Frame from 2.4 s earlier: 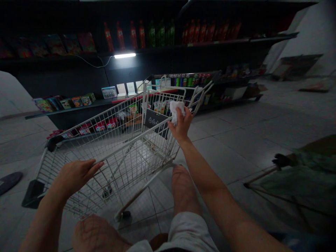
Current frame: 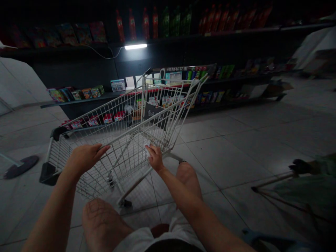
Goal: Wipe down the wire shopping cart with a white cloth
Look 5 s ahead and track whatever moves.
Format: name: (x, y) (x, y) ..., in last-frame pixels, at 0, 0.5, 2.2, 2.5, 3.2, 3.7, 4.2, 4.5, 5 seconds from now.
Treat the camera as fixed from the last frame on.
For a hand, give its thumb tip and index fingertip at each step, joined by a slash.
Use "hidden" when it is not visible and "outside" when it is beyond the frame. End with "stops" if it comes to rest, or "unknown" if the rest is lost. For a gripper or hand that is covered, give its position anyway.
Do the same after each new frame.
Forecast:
wire shopping cart: (129, 137) (128, 139) (127, 137) (127, 138) (125, 136) (123, 138) (123, 138) (122, 138) (118, 140)
white cloth: (148, 148) (148, 166) hidden (128, 175) (178, 110) (168, 127) (153, 114) (147, 119) (156, 113)
left hand: (109, 149)/(99, 156) (108, 149)/(99, 156) (108, 149)/(99, 156) (107, 149)/(98, 156) (106, 150)/(96, 157) (105, 150)/(97, 157) (104, 151)/(96, 158) (105, 151)/(97, 157) (96, 154)/(89, 161)
right hand: (150, 156)/(145, 147) (150, 165)/(144, 161) unknown

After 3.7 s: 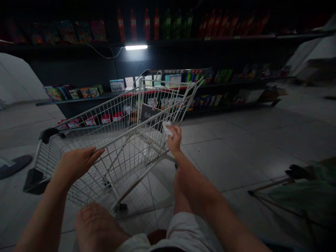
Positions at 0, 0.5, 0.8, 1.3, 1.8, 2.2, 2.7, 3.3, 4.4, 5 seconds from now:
wire shopping cart: (121, 139) (120, 138) (120, 139) (115, 140) (106, 146) (106, 145) (102, 146) (99, 148) (85, 152) (82, 150)
white cloth: (167, 129) (152, 115) (146, 120) (155, 114) (159, 103) (166, 106) (185, 83) (167, 105) (136, 172) (138, 140)
left hand: (101, 152)/(93, 158) (100, 152)/(91, 159) (101, 152)/(92, 159) (91, 156)/(84, 163) (145, 124)/(136, 113) (151, 115)/(144, 118) (137, 121)/(130, 126) (123, 129)/(113, 134) (137, 119)/(133, 121) (137, 119)/(134, 120)
right hand: (170, 133)/(167, 125) (157, 122)/(149, 114) (148, 123)/(143, 116) (159, 120)/(153, 110) (163, 109)/(157, 98) (166, 113)/(163, 101) (184, 93)/(183, 76) (171, 113)/(169, 95) (141, 173)/(134, 168) (137, 151)/(137, 136)

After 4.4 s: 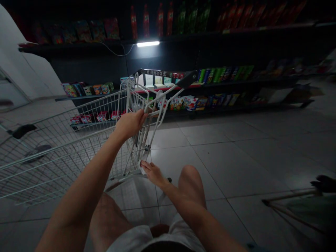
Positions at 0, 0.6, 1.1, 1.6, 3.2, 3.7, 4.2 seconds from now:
wire shopping cart: (97, 143) (95, 142) (95, 143) (94, 142) (99, 141) (99, 138) (97, 136)
white cloth: (142, 167) (145, 137) (137, 154) hidden hidden hidden (165, 103)
left hand: (147, 115)/(142, 117) (147, 115)/(143, 117) (146, 116)/(143, 117) (146, 113)/(143, 121) (149, 119)/(140, 123) (144, 123)/(133, 129) (135, 132)/(125, 137)
right hand: (147, 169)/(140, 164) (145, 147)/(145, 132) (139, 167)/(134, 157) unknown

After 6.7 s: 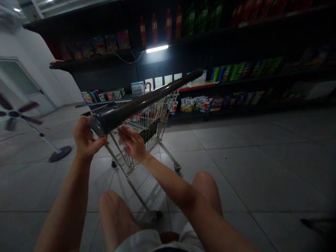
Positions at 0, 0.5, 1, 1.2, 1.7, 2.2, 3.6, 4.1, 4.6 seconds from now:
wire shopping cart: (134, 130) (131, 130) (128, 130) (128, 130) (132, 130) (127, 129) stops
white cloth: (121, 134) (122, 130) (125, 133) (117, 129) (145, 111) (129, 124) (128, 139) (121, 153) (142, 123)
right hand: (124, 147)/(119, 136) (122, 136)/(116, 124) (126, 141)/(120, 130) (119, 127)/(112, 117) (147, 112)/(143, 101) (132, 127)/(127, 114) (130, 145)/(124, 137) (128, 158)/(120, 155) (143, 131)/(141, 120)

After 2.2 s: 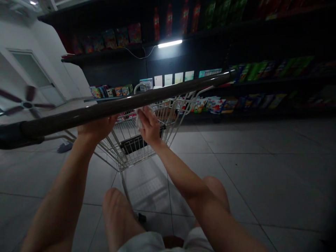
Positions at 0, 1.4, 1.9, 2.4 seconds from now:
white cloth: (140, 120) (136, 136) (128, 150) (153, 121)
right hand: (142, 124)/(138, 110) (138, 143)/(132, 134) (134, 156)/(127, 152) (154, 129)/(152, 117)

